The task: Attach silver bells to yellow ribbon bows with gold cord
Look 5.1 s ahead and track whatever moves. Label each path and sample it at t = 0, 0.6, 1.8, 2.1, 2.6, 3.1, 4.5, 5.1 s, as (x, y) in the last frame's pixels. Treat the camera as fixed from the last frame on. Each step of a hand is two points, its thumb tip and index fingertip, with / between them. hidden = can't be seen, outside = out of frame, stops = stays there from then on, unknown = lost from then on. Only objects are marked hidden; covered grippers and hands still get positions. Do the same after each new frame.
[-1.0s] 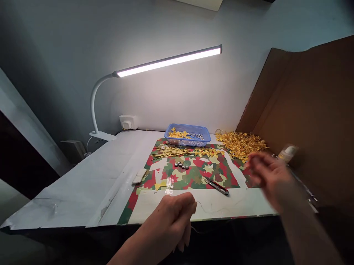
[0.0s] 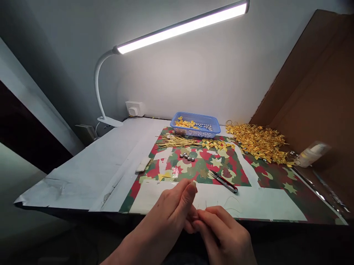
gold thread with needle: (205, 209) (214, 220) (212, 217) (210, 217) (208, 216) (198, 214) (208, 208) (201, 211)
left hand: (194, 184)/(196, 206) (197, 199)/(198, 211) (201, 210)/(196, 226) (208, 221)/(205, 234) (202, 217)/(198, 238) (196, 206)/(193, 226) (143, 170)/(145, 163) (199, 214)/(203, 211)
right hand: (202, 221)/(193, 220) (219, 213)/(217, 226) (228, 211)/(225, 218) (221, 215)/(217, 224) (218, 216)/(214, 223) (193, 223)/(192, 206) (207, 210)/(204, 216) (209, 211)/(200, 214)

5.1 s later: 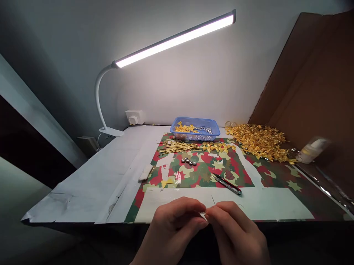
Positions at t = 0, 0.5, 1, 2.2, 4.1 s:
gold thread with needle: (206, 216) (209, 212) (204, 212) (207, 222) (217, 207)
left hand: (205, 219)/(207, 215) (202, 201)/(200, 222) (197, 199)/(195, 208) (203, 219)/(189, 223) (192, 209)/(189, 215)
right hand: (214, 215)/(205, 219) (211, 216)/(205, 203) (215, 213)/(209, 220) (219, 216)/(213, 225) (274, 189)/(264, 176)

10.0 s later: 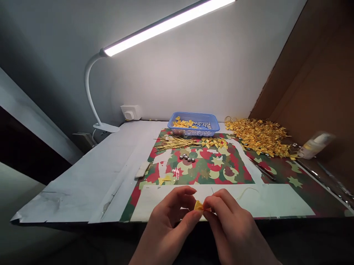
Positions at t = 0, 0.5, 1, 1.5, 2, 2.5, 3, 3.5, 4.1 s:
gold thread with needle: (243, 192) (244, 193) (244, 197) (247, 195) (250, 193) (251, 193) (246, 195) (243, 195) (243, 196)
yellow ribbon bow: (199, 207) (209, 212) (210, 212) (209, 213) (201, 201) (204, 203) (207, 211) (206, 215) (208, 219)
left hand: (200, 206)/(197, 195) (209, 209)/(213, 215) (207, 211)/(201, 207) (207, 209)/(202, 207) (198, 208)/(195, 199) (203, 202)/(200, 199) (204, 206)/(205, 210) (203, 208)/(205, 207) (204, 211)/(206, 215)
right hand: (212, 211)/(202, 214) (211, 206)/(211, 222) (209, 214)/(208, 229) (226, 212)/(219, 218) (215, 211)/(207, 214) (216, 214)/(207, 218) (215, 212)/(209, 224) (210, 217)/(202, 226) (213, 218)/(201, 222)

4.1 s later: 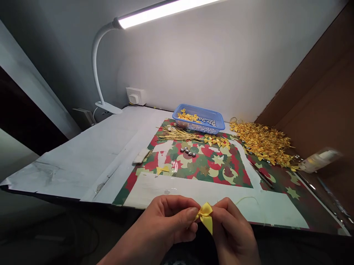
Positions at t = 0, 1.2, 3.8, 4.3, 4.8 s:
gold thread with needle: (244, 199) (243, 199) (214, 191) (196, 212) (200, 208)
yellow ribbon bow: (205, 216) (203, 223) (170, 175) (205, 198) (200, 186)
left hand: (203, 208)/(204, 211) (205, 212)/(203, 222) (166, 176)/(165, 172) (199, 197)/(205, 192) (185, 151)/(185, 147)
right hand: (209, 215)/(197, 217) (208, 221)/(194, 226) unknown

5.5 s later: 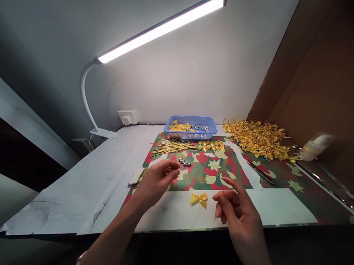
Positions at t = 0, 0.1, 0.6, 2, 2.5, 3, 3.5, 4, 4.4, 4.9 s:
gold thread with needle: (215, 217) (209, 219) (203, 227) hidden hidden (218, 217) (207, 218) (200, 223) (195, 227) (189, 232)
yellow ribbon bow: (199, 199) (199, 199) (199, 199) (199, 199) (199, 199) (199, 199) (197, 194) (194, 204) (192, 214) (188, 213)
small silver bell: (180, 169) (190, 192) (194, 220) (200, 201) (199, 197) (198, 197) (198, 200) (193, 213) (193, 224) (189, 223)
left hand: (181, 170)/(182, 170) (189, 193)/(189, 190) (197, 223)/(193, 204) (199, 202)/(202, 188) (197, 197)/(201, 198) (195, 198)/(198, 190) (192, 188)/(195, 192) (197, 201)/(201, 213) (195, 212)/(202, 224) (190, 207)/(195, 221)
right hand: (222, 195)/(219, 185) (216, 205)/(212, 206) (205, 220)/(197, 225) unknown

